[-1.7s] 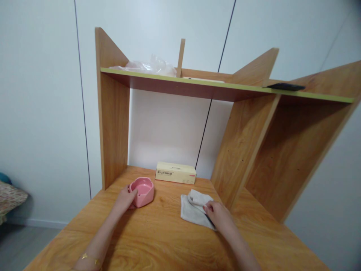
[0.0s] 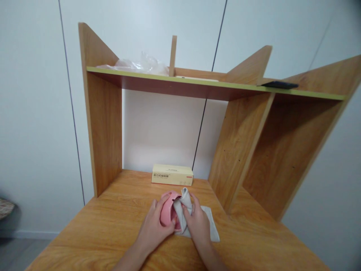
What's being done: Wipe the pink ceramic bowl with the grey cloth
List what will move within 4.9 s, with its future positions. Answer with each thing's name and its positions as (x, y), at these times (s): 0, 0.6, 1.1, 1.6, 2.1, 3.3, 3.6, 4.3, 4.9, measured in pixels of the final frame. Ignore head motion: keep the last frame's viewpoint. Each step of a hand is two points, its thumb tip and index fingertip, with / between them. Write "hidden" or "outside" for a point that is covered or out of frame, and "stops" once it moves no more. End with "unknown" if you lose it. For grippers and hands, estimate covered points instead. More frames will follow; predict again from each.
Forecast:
pink ceramic bowl: (170, 211) (172, 212) (173, 211) (172, 213) (174, 217) (175, 217) (177, 207) (174, 220) (173, 214)
grey cloth: (193, 218) (193, 218) (197, 219) (196, 220) (198, 220) (202, 222) (200, 224) (202, 223) (199, 223)
left hand: (172, 221)/(170, 195) (172, 219)/(170, 195) (174, 219)/(167, 193) (173, 220)/(165, 193) (175, 229)/(170, 196) (174, 228)/(171, 195) (177, 222)/(162, 190) (176, 227)/(168, 198) (172, 223)/(168, 200)
right hand: (186, 206)/(189, 194) (186, 208)/(185, 194) (185, 209)/(181, 203) (189, 209)/(188, 194) (188, 210)/(189, 193) (187, 211)/(190, 194) (188, 206)/(186, 199) (185, 210)/(186, 197) (188, 209)/(189, 196)

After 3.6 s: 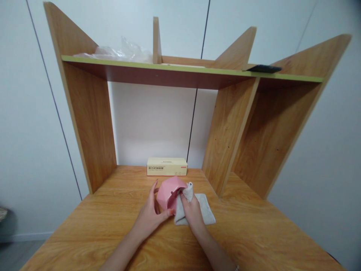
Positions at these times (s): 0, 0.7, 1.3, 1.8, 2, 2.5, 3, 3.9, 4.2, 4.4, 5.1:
pink ceramic bowl: (171, 195) (168, 207) (167, 202) (170, 198) (169, 197) (167, 207) (167, 199) (168, 197) (166, 206) (167, 208) (167, 203)
left hand: (171, 208)/(155, 181) (170, 213)/(162, 188) (166, 210)/(162, 190) (169, 208)/(157, 183) (171, 209)/(157, 183) (166, 213)/(165, 187) (167, 207)/(159, 185) (167, 206)/(157, 184) (161, 208)/(158, 186) (166, 210)/(162, 185) (164, 210)/(160, 186)
right hand: (182, 193)/(180, 187) (179, 198)/(180, 186) (181, 196)/(182, 184) (183, 195)/(180, 190) (182, 196)/(179, 194) (179, 199)/(178, 187) (180, 196)/(177, 193) (180, 195)/(178, 192) (180, 199)/(179, 184) (180, 199)/(178, 187) (181, 197)/(183, 180)

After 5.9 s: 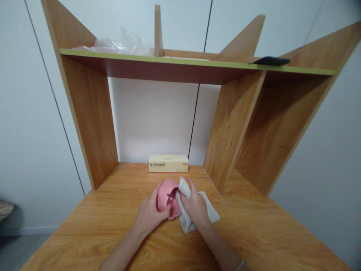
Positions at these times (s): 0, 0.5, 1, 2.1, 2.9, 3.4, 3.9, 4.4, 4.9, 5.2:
grey cloth: (195, 209) (196, 211) (194, 213) (194, 216) (193, 216) (195, 215) (194, 217) (194, 217) (193, 218) (193, 220)

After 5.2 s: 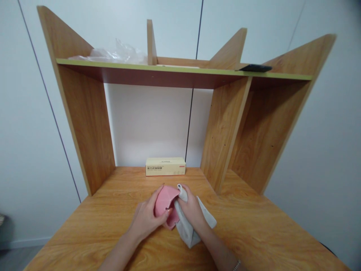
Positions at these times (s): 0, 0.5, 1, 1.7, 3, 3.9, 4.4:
pink ceramic bowl: (167, 206) (165, 203) (167, 204) (166, 207) (167, 198) (167, 206) (168, 193)
left hand: (167, 210)/(162, 186) (163, 208)/(158, 186) (166, 205)/(158, 182) (163, 209)/(161, 185) (161, 197)/(153, 179) (165, 214)/(164, 186) (171, 206)/(157, 182)

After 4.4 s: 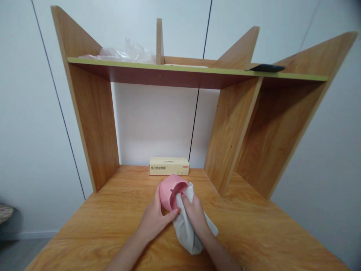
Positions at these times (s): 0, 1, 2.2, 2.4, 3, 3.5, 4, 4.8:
pink ceramic bowl: (173, 193) (174, 194) (173, 192) (167, 197) (171, 197) (168, 202) (171, 204) (171, 203)
left hand: (176, 207)/(161, 182) (175, 206)/(161, 182) (173, 203)/(160, 181) (163, 200)/(157, 181) (166, 197)/(157, 177) (164, 201)/(159, 182) (169, 204)/(162, 180) (166, 206)/(165, 186)
right hand: (183, 194)/(180, 191) (184, 194)/(181, 191) (183, 194)/(179, 191) (182, 194)/(185, 181) stops

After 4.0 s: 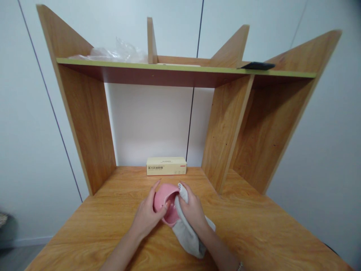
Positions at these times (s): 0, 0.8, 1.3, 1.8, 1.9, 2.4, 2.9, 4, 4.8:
pink ceramic bowl: (167, 204) (167, 203) (151, 190) (154, 191) (157, 193) (196, 187) (195, 189) stops
grey cloth: (190, 230) (189, 230) (194, 224) (173, 249) (173, 249) (173, 249) (173, 249) (207, 231) (216, 239)
left hand: (165, 204)/(159, 180) (162, 205)/(162, 186) (144, 188)/(147, 191) (147, 188)/(150, 188) (149, 189)/(152, 187) (160, 195)/(163, 201) (168, 207)/(168, 207) (168, 210)/(171, 195) (170, 226)/(180, 221)
right hand: (181, 196)/(180, 182) (181, 195)/(182, 181) (193, 194)/(193, 194) (168, 188)/(169, 183) (168, 189)/(167, 184) (200, 185)/(201, 187) (196, 198)/(197, 202) (239, 228)/(243, 230) (256, 229)/(265, 229)

